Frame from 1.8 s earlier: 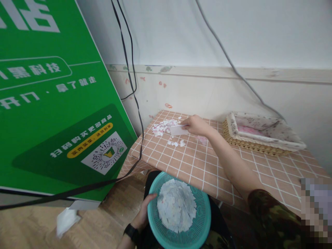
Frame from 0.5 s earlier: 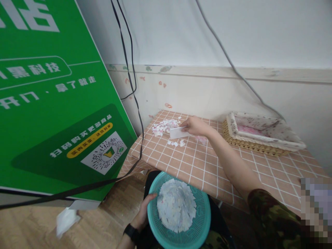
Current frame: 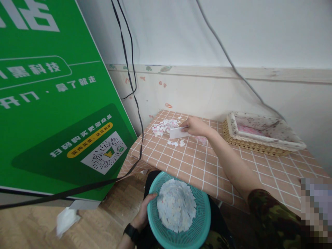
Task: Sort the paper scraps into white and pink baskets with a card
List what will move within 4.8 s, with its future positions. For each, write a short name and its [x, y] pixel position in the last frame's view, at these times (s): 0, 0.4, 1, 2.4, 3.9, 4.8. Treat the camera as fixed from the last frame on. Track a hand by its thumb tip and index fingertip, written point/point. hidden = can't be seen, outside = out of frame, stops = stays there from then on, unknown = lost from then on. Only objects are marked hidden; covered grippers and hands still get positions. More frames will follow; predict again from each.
teal plastic basket: [179, 211] [179, 211] [179, 211] [179, 211] [179, 211] [168, 207]
white card: [178, 133] [177, 133] [179, 132] [177, 132] [178, 134] [185, 143]
left hand: [156, 193]/[162, 195] [156, 193]/[161, 195] [156, 193]/[162, 194] [156, 193]/[162, 195] [156, 192]/[162, 192] [147, 194]/[150, 193]
right hand: [185, 130]/[183, 132] [184, 129]/[181, 132] [185, 129]/[181, 129] [183, 130]/[182, 132] [186, 130]/[182, 132] [193, 148]/[188, 144]

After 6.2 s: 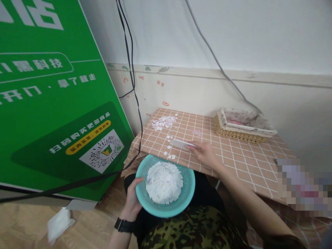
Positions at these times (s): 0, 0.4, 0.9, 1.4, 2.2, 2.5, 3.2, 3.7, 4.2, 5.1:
white card: [181, 145] [176, 136] [179, 139] [179, 136] [183, 128] [180, 130] [176, 133] [178, 130] stops
left hand: [146, 179]/[150, 175] [144, 177]/[148, 174] [144, 176]/[148, 174] [145, 179]/[147, 176] [145, 183]/[146, 181] [146, 182]/[147, 178] [148, 178]/[150, 176] stops
right hand: [189, 147]/[184, 145] [181, 137]/[178, 137] [184, 138]/[182, 139] [182, 134]/[181, 136] [184, 126]/[185, 129] [183, 127]/[183, 130] [181, 134]/[180, 136] [182, 131]/[183, 133] stops

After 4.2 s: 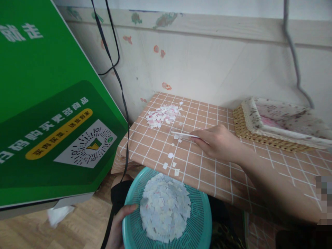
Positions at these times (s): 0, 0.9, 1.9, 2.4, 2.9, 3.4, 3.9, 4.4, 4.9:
white card: [185, 136] [186, 134] [186, 135] [190, 126] [190, 123] [196, 123] [189, 122] [199, 121] [202, 133]
left hand: [140, 205]/[142, 202] [139, 206]/[144, 198] [139, 205]/[143, 199] [140, 205]/[143, 200] [139, 205]/[145, 198] [140, 206]/[146, 196] [139, 206]/[146, 198] [140, 206]/[147, 196] [139, 206]/[143, 204]
right hand: [194, 139]/[192, 138] [194, 138]/[191, 137] [197, 138]/[190, 137] [197, 128]/[197, 132] [194, 120]/[199, 123] [197, 118]/[204, 121] [192, 119]/[198, 121] [202, 120]/[206, 122] [209, 130]/[205, 126]

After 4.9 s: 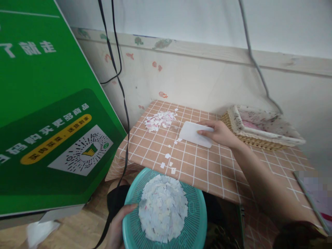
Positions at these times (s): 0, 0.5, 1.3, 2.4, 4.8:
teal plastic basket: [164, 213] [165, 213] [164, 220] [163, 221] [132, 205]
white card: [196, 134] [197, 132] [178, 151] [188, 139] [184, 157]
left hand: [138, 205]/[141, 204] [139, 205]/[142, 203] [136, 201]/[140, 200] [135, 199]/[137, 198] [107, 202]/[109, 199]
right hand: [201, 131]/[198, 128] [201, 130]/[197, 124] [189, 157]/[181, 149] [196, 141]/[190, 133] [201, 164]/[189, 154]

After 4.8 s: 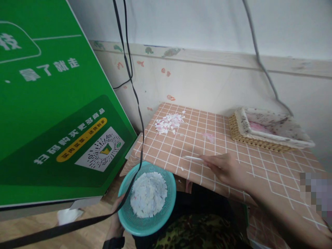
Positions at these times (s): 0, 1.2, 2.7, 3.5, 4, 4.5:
teal plastic basket: [147, 199] [151, 193] stops
white card: [193, 159] [187, 131] [186, 127] [189, 127] [189, 128] [187, 128]
left hand: [126, 195]/[127, 193] [131, 190]/[134, 187] stops
right hand: [209, 165]/[198, 157] [194, 132]/[188, 127] [192, 126]/[186, 122] [191, 124]/[186, 119] [191, 124]/[186, 120] [188, 125]/[183, 121]

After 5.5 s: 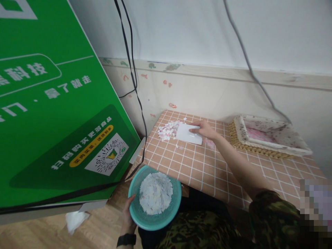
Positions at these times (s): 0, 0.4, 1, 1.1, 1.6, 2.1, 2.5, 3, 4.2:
white card: [189, 134] [193, 145] [186, 143] [188, 145] [169, 165] [186, 161] [183, 168] [209, 143] [185, 135]
right hand: [191, 130]/[188, 126] [197, 141]/[192, 136] [189, 141]/[183, 136] [190, 142]/[185, 138] [179, 175]/[170, 167] [194, 177]/[184, 168] [190, 181]/[180, 173] [213, 147]/[210, 139] [190, 133]/[185, 131]

